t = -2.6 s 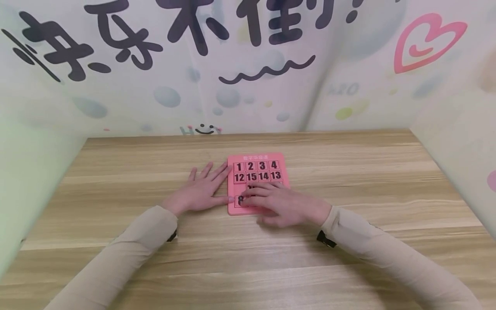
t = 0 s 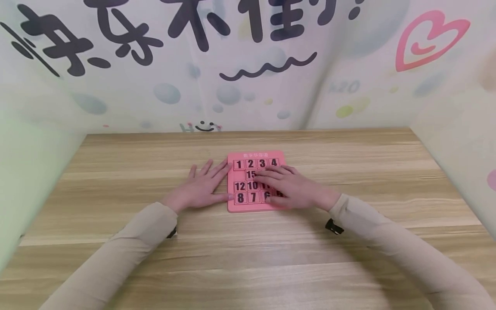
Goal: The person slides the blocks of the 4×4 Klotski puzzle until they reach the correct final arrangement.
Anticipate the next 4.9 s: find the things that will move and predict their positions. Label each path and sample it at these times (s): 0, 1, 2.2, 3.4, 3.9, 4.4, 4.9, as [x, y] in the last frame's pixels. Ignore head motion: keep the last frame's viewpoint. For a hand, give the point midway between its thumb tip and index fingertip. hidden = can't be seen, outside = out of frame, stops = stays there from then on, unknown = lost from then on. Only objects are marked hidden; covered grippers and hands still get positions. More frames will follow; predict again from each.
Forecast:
pink number 15 tile: [251, 175] [242, 175] stops
pink number 13 tile: hidden hidden hidden [275, 173] [270, 174] [264, 174] [264, 174]
right hand: [259, 188] [248, 188] [264, 186] [282, 183] [278, 185] [270, 187] [277, 191]

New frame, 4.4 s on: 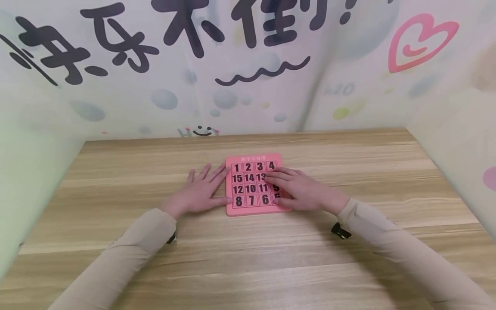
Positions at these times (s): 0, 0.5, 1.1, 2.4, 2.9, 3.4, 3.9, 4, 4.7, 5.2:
pink number 9 tile: [276, 188] [276, 188] [276, 186] [273, 176] stops
pink number 5 tile: [277, 198] [277, 198] [277, 198] [277, 198] [278, 198] [277, 193] [275, 186] stops
pink number 6 tile: [265, 200] [265, 200] [265, 200] [265, 200] [265, 200] [265, 200] [265, 200] [265, 200] [266, 200] [277, 199]
right hand: [268, 189] [275, 194] [282, 199] [280, 198] [286, 213] [284, 209] [281, 202] [280, 202] [267, 215] [278, 214]

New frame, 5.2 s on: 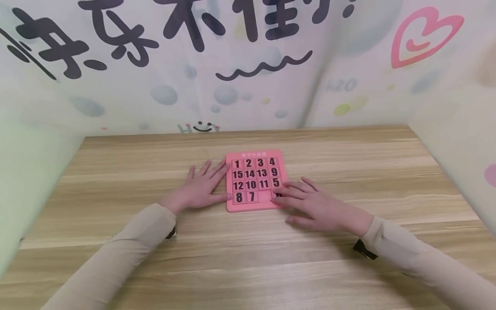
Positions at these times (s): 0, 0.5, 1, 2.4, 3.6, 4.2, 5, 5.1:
pink number 7 tile: [252, 196] [252, 196] [252, 197] [265, 196] hidden hidden [265, 196] [265, 196]
pink number 8 tile: [239, 197] [239, 197] [239, 197] [239, 197] [240, 197] [252, 196] stops
right hand: [278, 209] [279, 205] [260, 210] [268, 206] [245, 211] [258, 211] [247, 198] [245, 196]

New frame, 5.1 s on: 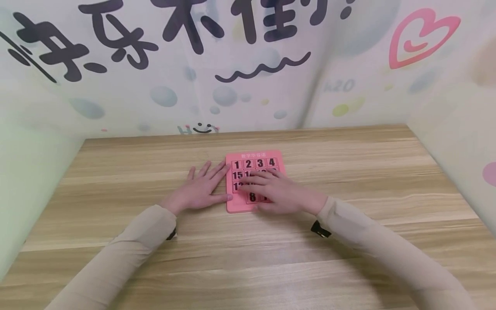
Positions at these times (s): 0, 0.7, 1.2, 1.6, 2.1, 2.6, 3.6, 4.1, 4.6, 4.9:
pink number 12 tile: [238, 187] [239, 193] [239, 199] stops
pink number 15 tile: [237, 176] [237, 176] [237, 176] [237, 176] [238, 177] [238, 186] stops
pink number 14 tile: [250, 175] [250, 175] [250, 175] [250, 175] [250, 175] [250, 175] [249, 175] [239, 176] stops
right hand: [245, 197] [244, 203] [246, 210] [246, 199] [242, 187] [244, 199] [254, 188] [244, 189] [253, 186] [263, 185]

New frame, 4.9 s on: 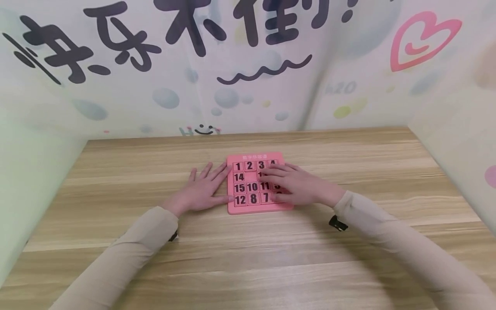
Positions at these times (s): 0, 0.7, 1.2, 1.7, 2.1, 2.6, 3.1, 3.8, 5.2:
pink number 13 tile: [263, 176] [255, 176] [251, 176] stops
pink number 9 tile: hidden hidden hidden [274, 174] [273, 174] [263, 175] stops
pink number 5 tile: [277, 187] [277, 187] [277, 187] [277, 187] [277, 187] [277, 187] [277, 185] [276, 182] [274, 174]
right hand: [264, 187] [262, 188] [260, 188] [277, 186] [280, 186] [270, 188] [277, 192] [283, 196] [289, 209]

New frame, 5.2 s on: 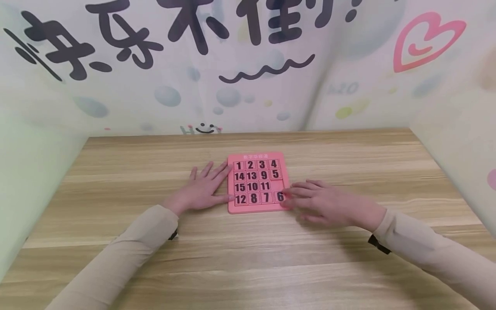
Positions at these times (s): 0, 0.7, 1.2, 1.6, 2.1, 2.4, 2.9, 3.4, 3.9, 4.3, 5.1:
pink number 12 tile: [240, 199] [240, 199] [240, 199] [240, 199] [240, 199] [240, 199] [240, 199] [240, 199] [240, 199] [240, 200] [253, 199]
pink number 6 tile: [281, 196] [278, 185] stops
pink number 7 tile: [267, 197] [267, 197] [267, 197] [273, 197] [279, 197] [279, 197] [279, 197] [280, 197] hidden hidden hidden
pink number 8 tile: [253, 198] [253, 198] [253, 198] [253, 198] [253, 198] [253, 198] [254, 199] [266, 197] stops
right hand: [289, 210] [286, 198] [274, 209] [278, 212] [284, 210] [273, 213] [260, 213] [274, 211] [264, 212] [249, 213] [262, 211]

